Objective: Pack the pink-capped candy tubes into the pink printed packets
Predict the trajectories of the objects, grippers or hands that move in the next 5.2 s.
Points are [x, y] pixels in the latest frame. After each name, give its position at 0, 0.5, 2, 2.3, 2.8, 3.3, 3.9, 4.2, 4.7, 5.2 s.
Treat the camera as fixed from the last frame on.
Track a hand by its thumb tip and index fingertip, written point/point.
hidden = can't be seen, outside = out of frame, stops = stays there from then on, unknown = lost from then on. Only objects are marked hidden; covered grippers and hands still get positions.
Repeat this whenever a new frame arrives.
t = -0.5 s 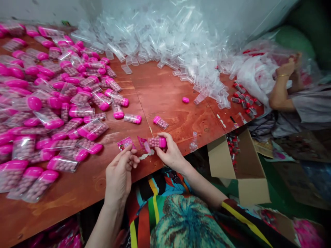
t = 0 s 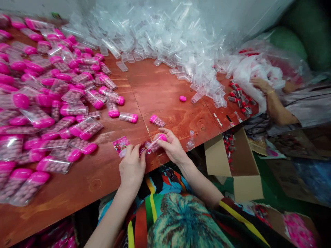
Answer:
pink-capped candy tube: [158, 143] [165, 147] [153, 155] [156, 161] [156, 157] [151, 152] [150, 154] [150, 157] [151, 158] [145, 155]
pink printed packet: [145, 147] [143, 148] [140, 153] [138, 152] [133, 149] [131, 146] [132, 146] [134, 148] [139, 149] [133, 148]
left hand: [143, 150]/[143, 146] [145, 149]/[137, 154] [144, 153]/[139, 164] [142, 153]/[136, 163] [135, 148]/[131, 155] [133, 147]/[131, 152] [137, 148]/[136, 156] [146, 152]/[141, 157] [150, 155]/[147, 164] [144, 151]/[146, 160]
right hand: [158, 141]/[160, 131] [157, 142]/[160, 130] [140, 150]/[145, 157] [148, 150]/[148, 147] [156, 153]/[152, 145] [152, 150]/[148, 145] [144, 161]/[148, 146] [142, 165]/[145, 148] [144, 167]/[142, 146] [150, 154]/[147, 146]

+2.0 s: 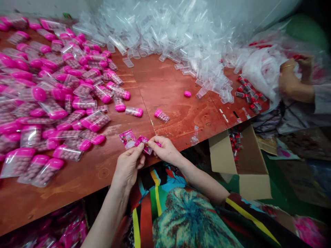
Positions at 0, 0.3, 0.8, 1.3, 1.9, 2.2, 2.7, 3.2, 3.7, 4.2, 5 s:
pink-capped candy tube: [157, 147] [160, 153] [160, 149] [155, 144] [154, 146] [154, 149] [155, 150] [149, 147] [147, 151] [143, 147] [140, 149]
pink printed packet: [144, 145] [142, 144] [138, 141] [136, 139] [137, 137] [138, 140] [143, 140] [137, 140] [137, 146] [138, 145] [136, 147]
left hand: [148, 144]/[143, 155] [146, 144]/[141, 154] [139, 140]/[136, 147] [137, 139]/[136, 144] [141, 138]/[141, 147] [150, 143]/[145, 149] [154, 146]/[151, 155] [148, 142]/[150, 151] [139, 142]/[145, 155] [143, 147]/[147, 160] [141, 148]/[143, 158]
right hand: [144, 142]/[149, 149] [152, 142]/[152, 140] [160, 144]/[156, 138] [156, 142]/[152, 138] [148, 152]/[152, 139] [146, 157]/[149, 141] [148, 158]/[146, 139] [153, 146]/[151, 140] [149, 150]/[147, 141] [145, 149]/[143, 136] [140, 154]/[140, 146]

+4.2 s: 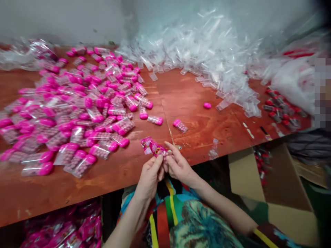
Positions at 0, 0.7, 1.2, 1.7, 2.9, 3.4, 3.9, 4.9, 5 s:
pink-capped candy tube: [180, 126] [180, 126] [180, 126] [180, 126] [180, 126] [175, 128] [165, 144] [157, 146] [158, 145]
pink printed packet: [147, 145] [147, 145] [147, 145] [144, 144] [153, 140] [149, 134] [149, 138] stops
right hand: [165, 156]/[162, 143] [160, 160]/[160, 152] [149, 164]/[144, 159] [148, 146]/[147, 148] [172, 134]/[165, 132] [169, 132]/[170, 126] [156, 146]/[162, 138] [159, 151]/[159, 141] [157, 151]/[159, 139]

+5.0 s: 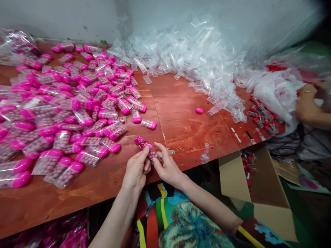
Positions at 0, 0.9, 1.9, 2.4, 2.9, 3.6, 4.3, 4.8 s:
pink printed packet: [142, 143] [148, 146] [181, 128] stops
pile of pink-capped candy tubes: [71, 110] [71, 110] [71, 110] [71, 110] [64, 86] [80, 77] [57, 85] [65, 99]
right hand: [150, 158]/[153, 145] [152, 151]/[150, 146] [134, 147]/[125, 146] [121, 128]/[118, 128] [118, 82]/[113, 80] [113, 96]/[109, 95] [48, 52]/[51, 46] [41, 66]/[47, 71]

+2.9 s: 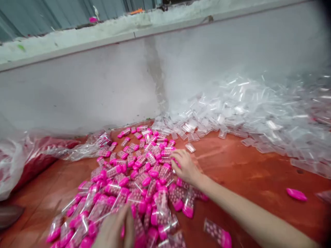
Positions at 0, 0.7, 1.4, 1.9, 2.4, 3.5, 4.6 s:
pile of pink-capped candy tubes: [134, 193] [141, 163] [127, 179] [130, 189] [124, 199] [137, 196] [142, 182]
clear plastic bag of packets: [85, 148] [85, 148] [85, 148] [85, 148] [85, 148] [85, 148] [90, 159]
right hand: [173, 164]/[168, 162] [167, 176]/[163, 175] [121, 139]/[123, 133] [117, 152]/[118, 154] [132, 139]/[135, 137] [148, 139]/[150, 137] [107, 158]/[105, 154]

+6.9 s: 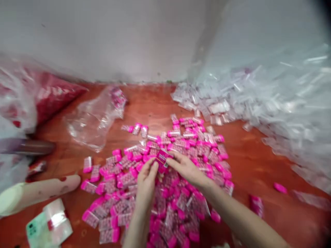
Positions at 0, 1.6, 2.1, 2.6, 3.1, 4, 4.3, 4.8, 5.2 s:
pink printed packet: [256, 205] [256, 205] [256, 205] [271, 215] [277, 224] stops
stack of pink printed packets: [163, 161] outside outside outside [233, 247] [231, 242] [226, 237] outside outside
left hand: [161, 165]/[158, 160] outside outside outside/[232, 236] [217, 233]/[212, 220] outside/[225, 232] outside outside outside
right hand: [164, 161]/[159, 158] outside [298, 246]/[291, 239] [266, 213]/[263, 202] [229, 205]/[226, 192] outside/[225, 236] outside/[226, 245] outside outside

